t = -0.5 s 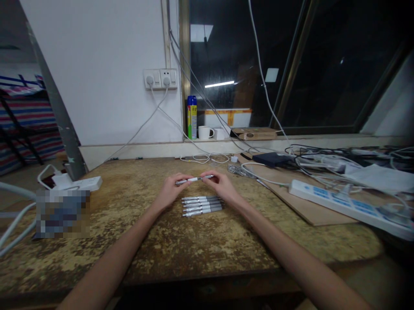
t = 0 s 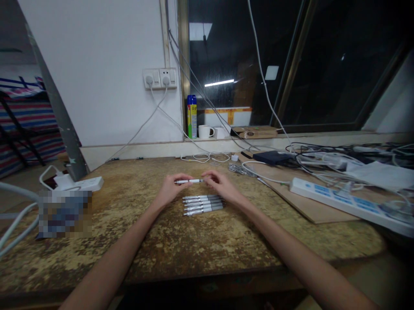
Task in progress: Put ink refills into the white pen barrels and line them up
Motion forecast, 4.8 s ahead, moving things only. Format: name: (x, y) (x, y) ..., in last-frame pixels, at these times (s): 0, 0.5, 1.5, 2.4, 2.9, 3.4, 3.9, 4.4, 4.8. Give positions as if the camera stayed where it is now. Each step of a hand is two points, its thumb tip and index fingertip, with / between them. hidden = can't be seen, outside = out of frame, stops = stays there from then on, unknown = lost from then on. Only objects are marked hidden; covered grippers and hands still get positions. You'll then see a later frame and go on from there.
white pen with grey grip: (195, 181) (196, 182) (194, 179) (215, 173) (217, 170) (218, 170) stops
left hand: (193, 184)/(194, 180) (195, 184)/(196, 181) (194, 180)/(191, 172) (187, 176)/(193, 179) (186, 175)/(191, 179) stops
right hand: (204, 177)/(202, 179) (205, 176)/(202, 180) (202, 179)/(207, 194) (228, 149)/(224, 164) (234, 150)/(231, 163) (232, 153)/(232, 162) stops

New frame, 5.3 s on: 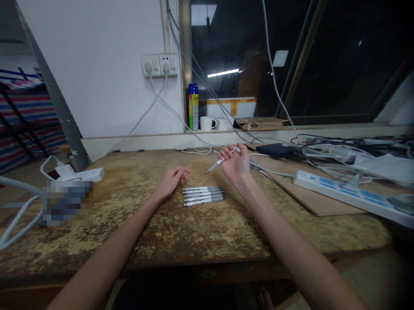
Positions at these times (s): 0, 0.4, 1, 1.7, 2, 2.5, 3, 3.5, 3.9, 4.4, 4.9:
white pen with grey grip: (221, 160) (219, 158) (197, 174) (200, 184) (200, 185) (200, 185) (200, 185) (200, 185) (200, 185) (199, 183) (197, 170)
bunch of white and grey pens: (203, 195) (203, 195) (203, 195) (203, 195) (203, 195) (203, 195) (203, 195) (203, 195) (203, 195) (200, 192) (198, 176)
left hand: (186, 168)/(191, 174) (187, 167)/(192, 170) (194, 170)/(194, 170) (192, 185)/(192, 185) (191, 181)/(192, 186) (179, 171)/(179, 179) (180, 172)/(180, 179) (178, 170)/(181, 178) (181, 174)/(185, 176) (183, 175)/(187, 173) (184, 163)/(189, 164)
right hand: (237, 140)/(236, 152) (230, 141)/(227, 143) (194, 176)/(192, 173) (209, 186)/(209, 186) (212, 179)/(209, 182) (227, 170)/(220, 170) (224, 170)/(219, 171) (223, 170)/(218, 171) (216, 180)/(211, 176) (213, 178)/(208, 172) (209, 167)/(204, 162)

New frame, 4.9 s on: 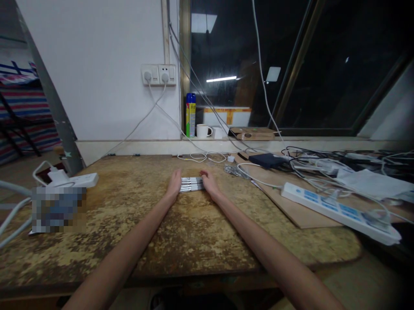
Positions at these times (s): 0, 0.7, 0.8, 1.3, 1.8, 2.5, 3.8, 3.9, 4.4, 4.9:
left hand: (180, 171)/(184, 172) (179, 171)/(182, 171) (177, 174)/(180, 173) (173, 184)/(178, 185) (172, 185)/(178, 185) (173, 184)/(179, 185) (192, 185)/(195, 185) stops
right hand: (203, 176)/(199, 171) (208, 173)/(205, 167) (213, 172)/(209, 168) (216, 180)/(210, 180) (214, 181)/(208, 181) (209, 185)/(206, 186) (203, 186)/(200, 188) (204, 186)/(200, 187) (199, 186)/(199, 184) (199, 183)/(199, 183)

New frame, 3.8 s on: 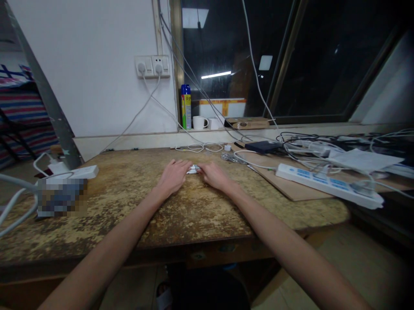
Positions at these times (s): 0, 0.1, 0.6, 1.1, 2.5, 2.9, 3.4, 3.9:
white pen with grey grip: (193, 167) (193, 167) (193, 167) (192, 167) (192, 167) (193, 164) (182, 165) (179, 163)
left hand: (189, 170)/(192, 170) (188, 169)/(191, 170) (191, 170)/(191, 171) (190, 168)/(190, 170) (186, 167)/(188, 171) (188, 167)/(194, 165) (183, 167)/(188, 165) (183, 164)/(185, 155)
right hand: (200, 172)/(198, 173) (201, 171)/(198, 172) (196, 171)/(196, 169) (196, 167)/(196, 168) (195, 165)/(194, 165) (199, 163)/(198, 160) (207, 159)/(204, 160) (207, 154)/(205, 161)

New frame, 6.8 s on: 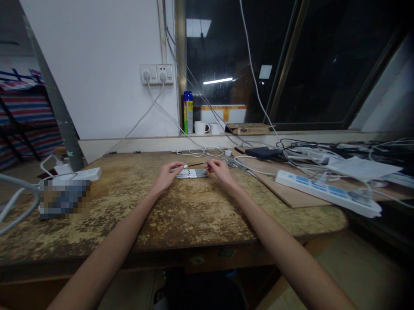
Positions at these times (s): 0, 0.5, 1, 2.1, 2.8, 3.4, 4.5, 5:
white pen with grey grip: (183, 167) (185, 170) (184, 168) (189, 171) (191, 171) (191, 171) (186, 173) (189, 170)
left hand: (185, 167)/(187, 166) (188, 171)/(189, 169) (187, 169)/(187, 168) (190, 172)/(192, 171) (191, 172)/(191, 169) (192, 172)/(191, 170) (189, 166)/(190, 166) (191, 165)/(193, 166)
right hand: (207, 160)/(206, 168) (200, 168)/(199, 171) (208, 162)/(205, 162) (196, 170)/(196, 169) (199, 168)/(195, 170) (199, 168)/(195, 170) (194, 168)/(193, 171) (194, 162)/(195, 162)

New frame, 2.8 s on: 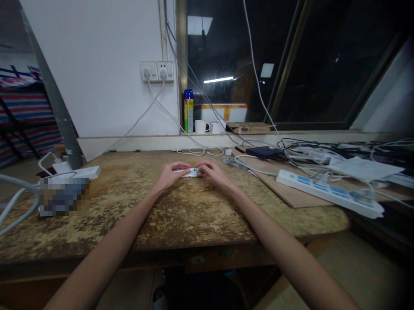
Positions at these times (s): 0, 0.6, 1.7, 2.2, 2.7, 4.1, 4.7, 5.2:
white pen with grey grip: (191, 170) (191, 170) (186, 172) (190, 169) (198, 162) stops
left hand: (191, 171)/(191, 168) (192, 171)/(191, 169) (189, 165)/(190, 165) (192, 164)/(193, 165) (180, 158)/(184, 163) (177, 161)/(182, 165) stops
right hand: (200, 167)/(196, 169) (200, 167)/(195, 169) (194, 167)/(193, 170) (195, 161)/(195, 161) (207, 153)/(205, 154) (216, 152)/(209, 150) stops

